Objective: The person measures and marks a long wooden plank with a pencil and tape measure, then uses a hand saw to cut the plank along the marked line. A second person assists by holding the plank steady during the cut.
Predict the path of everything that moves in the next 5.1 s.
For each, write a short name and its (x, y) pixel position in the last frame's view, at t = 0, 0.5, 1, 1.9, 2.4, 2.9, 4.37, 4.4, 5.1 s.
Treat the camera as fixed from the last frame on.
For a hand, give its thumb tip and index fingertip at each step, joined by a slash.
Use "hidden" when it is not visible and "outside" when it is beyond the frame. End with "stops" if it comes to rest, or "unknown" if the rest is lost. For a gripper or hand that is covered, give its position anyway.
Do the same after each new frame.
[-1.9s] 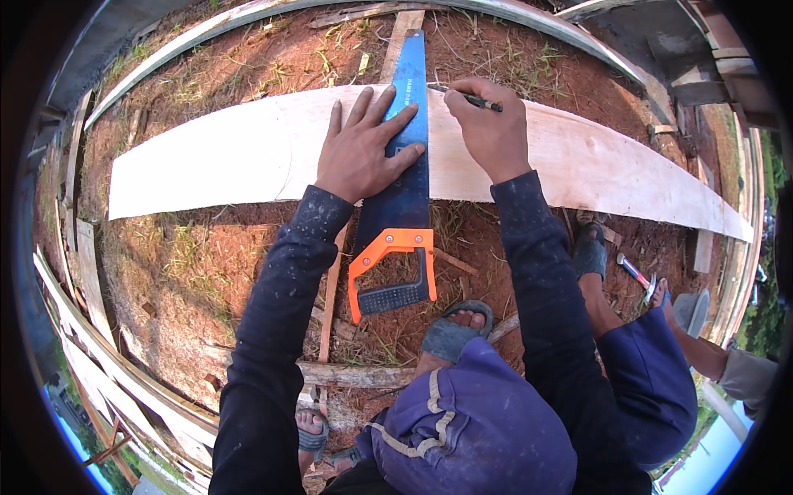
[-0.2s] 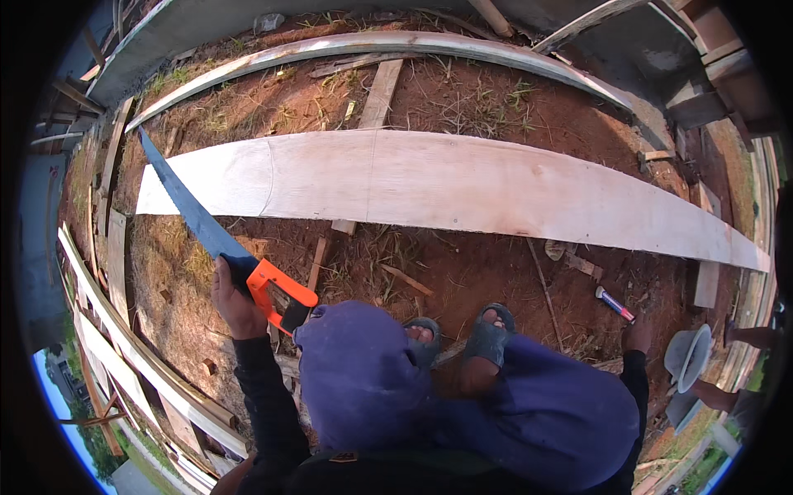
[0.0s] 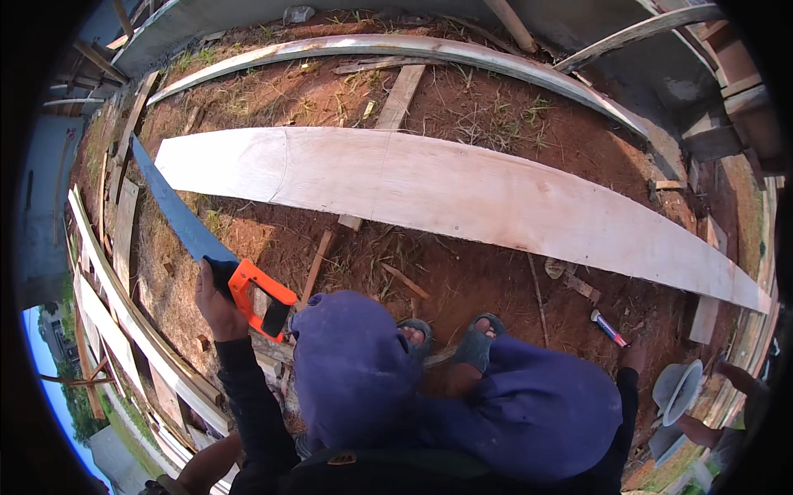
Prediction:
hand saw with orange handle: (208, 247) (212, 275) (322, 235) (563, 237) (541, 230) (530, 237) (599, 268) (599, 270) (609, 285)
left hand: (203, 261)/(216, 260) (207, 294)/(220, 290) (289, 229)/(316, 222) (445, 239)/(441, 219) (428, 179)/(429, 173) (418, 173)/(422, 169) (521, 256)/(533, 196) (523, 254)/(535, 195) (557, 224)/(569, 204)
right hand: (628, 346)/(635, 336) (611, 312)/(620, 306) (394, 318)/(385, 272) (587, 312)/(585, 310) (571, 314)/(567, 313) (569, 307)/(564, 307) (605, 345)/(613, 349) (604, 351)/(612, 350) (614, 370)/(621, 360)

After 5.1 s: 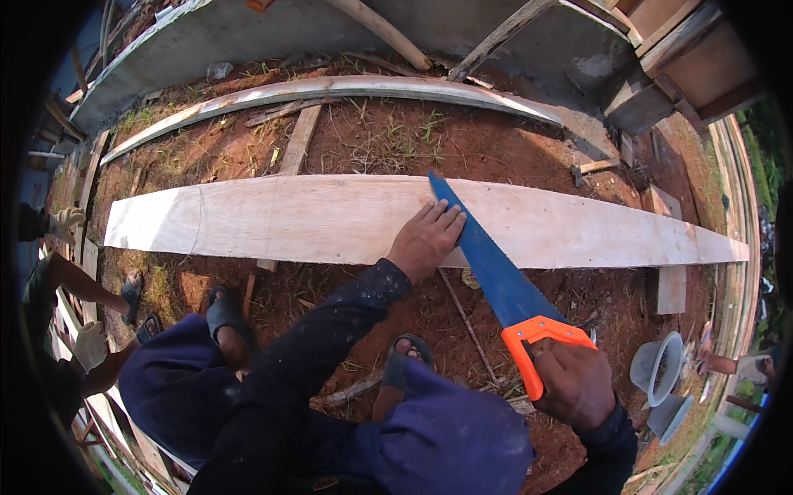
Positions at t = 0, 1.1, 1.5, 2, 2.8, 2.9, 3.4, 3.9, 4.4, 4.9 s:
hand saw with orange handle: (508, 287) (520, 299) (518, 303) (505, 266) (417, 339) (425, 339) (411, 311) (405, 326) (411, 346) (412, 374)
dark pencil: hidden hidden hidden (595, 324) (582, 322) (581, 321) (558, 327) (494, 334) (513, 346) (496, 443)
left hand: (454, 237)/(463, 213) (506, 262)/(496, 228) (510, 273)/(495, 230) (486, 192)/(508, 205) (429, 333)/(411, 327) (439, 333)/(417, 329) (432, 291)/(403, 295) (426, 310)/(400, 313) (428, 338)/(404, 337) (444, 397)/(428, 383)
right hand: (537, 377)/(540, 364) (570, 356)/(564, 367) (569, 365)/(560, 380) (524, 368)/(504, 373) (566, 325)/(573, 331) (570, 321)/(576, 327) (551, 319)/(554, 318) (490, 316)/(495, 310) (508, 332)/(509, 328) (490, 421)/(491, 423)

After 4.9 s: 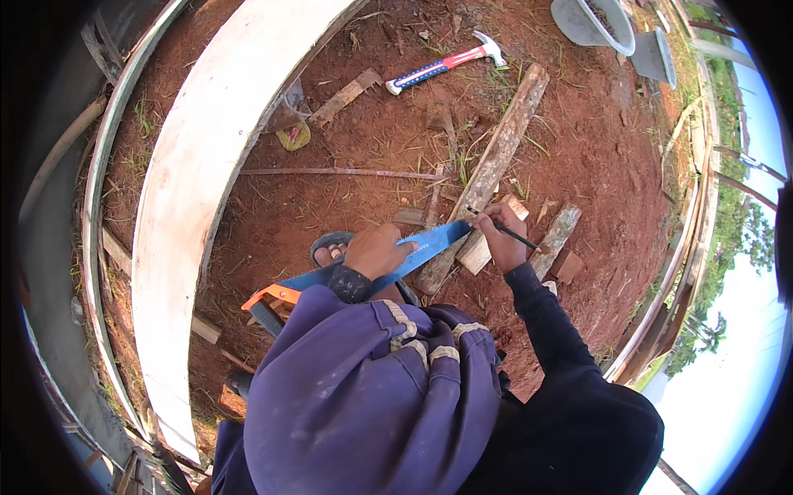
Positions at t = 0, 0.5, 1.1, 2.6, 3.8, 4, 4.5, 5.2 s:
hand saw with orange handle: (365, 262) (370, 269) (370, 271) (371, 265) (377, 264) (377, 265) (382, 262) (355, 266)
dark pencil: (508, 231) (480, 254) (483, 246) (492, 233) (513, 212) (511, 208) (510, 206) (526, 155)
right hand: (481, 215)/(484, 214) (465, 238)/(469, 232) (467, 217)/(472, 214) (466, 222)/(469, 222) (490, 215)/(482, 207) (488, 215)/(480, 205) (490, 211)/(478, 202) (501, 160)/(489, 153)

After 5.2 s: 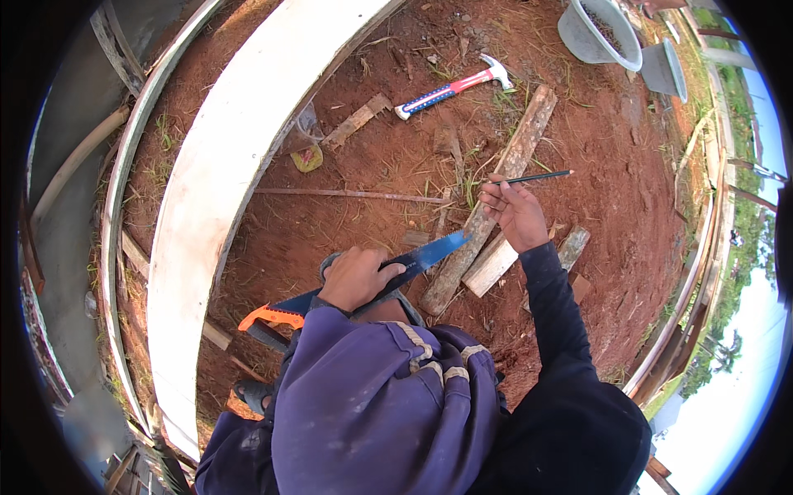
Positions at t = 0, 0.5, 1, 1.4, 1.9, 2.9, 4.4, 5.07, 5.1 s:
hand saw with orange handle: (359, 285) (262, 196) (106, 291) (96, 288) (82, 358) (186, 383) (192, 377) (194, 384) (194, 386)
dark pencil: (530, 178) (466, 120) stops
long wide pale wooden plank: (201, 204) (201, 204) (201, 204) (201, 204) (184, 284) (169, 319) (174, 300) (182, 296) (182, 296)
left hand: (402, 266)/(380, 269) (246, 177)/(257, 201) (52, 306)/(55, 281) (147, 322)/(146, 314) (150, 271)/(149, 261) (144, 300)/(148, 299) (156, 288)/(157, 279) stops
right hand: (505, 184)/(494, 177) (346, 284)/(335, 269) (173, 298)/(156, 266) (98, 299)/(97, 268) (108, 385)/(82, 360) (229, 414)/(213, 391) (232, 404)/(217, 381) (235, 413)/(219, 391) (235, 414)/(218, 392)

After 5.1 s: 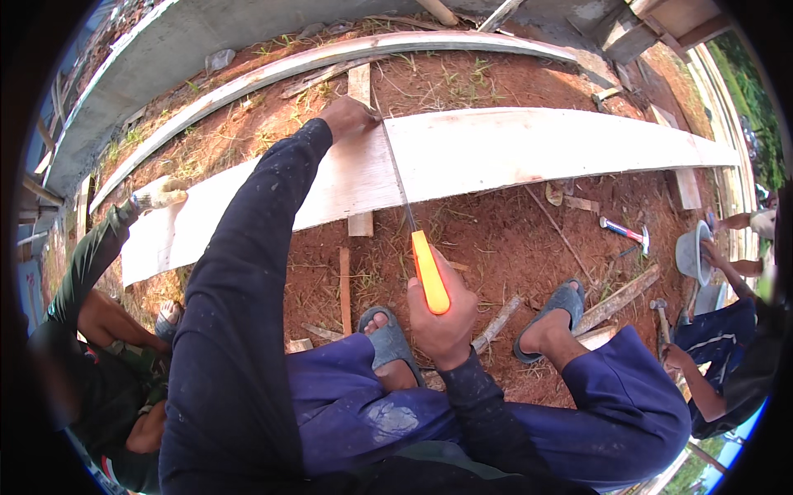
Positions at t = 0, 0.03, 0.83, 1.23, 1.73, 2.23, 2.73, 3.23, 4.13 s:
hand saw with orange handle: (408, 210) (407, 211) (388, 196) (398, 183) (401, 179) (397, 175) (378, 106) (390, 121) (380, 98)
left hand: (357, 124)/(370, 122) (356, 124)/(369, 122) (353, 122)/(355, 120) (369, 117)/(368, 117) (371, 116)/(373, 117) (378, 119)/(364, 119) (381, 123)/(375, 124) (382, 114)/(377, 115) (388, 118)/(380, 118)
right hand: (416, 280)/(431, 244) (415, 281)/(430, 244) (406, 268)/(420, 228) (412, 251)/(423, 216) (414, 239)/(424, 206) (412, 229)/(419, 194) (385, 130)/(394, 120) (403, 173)/(410, 164) (401, 127)/(410, 142)

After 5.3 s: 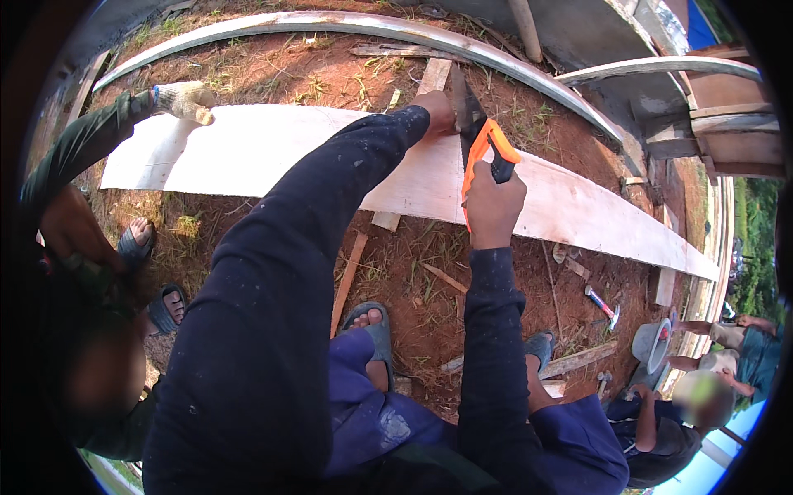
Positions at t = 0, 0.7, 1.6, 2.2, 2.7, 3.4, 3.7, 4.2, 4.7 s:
hand saw with orange handle: (472, 124) (470, 115) (468, 223) (472, 236) (466, 219) (478, 209) (473, 122) stops
left hand: (453, 122)/(440, 121) (452, 121)/(434, 119) (429, 115)/(415, 122) (430, 116)/(415, 120) (426, 115)/(411, 120) (429, 119)/(413, 121) (435, 117)/(419, 121) stops
right hand: (480, 168)/(481, 184) (475, 162)/(474, 177) (464, 286)/(458, 297) (464, 305)/(464, 308) (464, 275)/(457, 288) (474, 270)/(471, 279) (477, 171)/(474, 183) (472, 159)/(472, 169) (466, 175)/(466, 183)

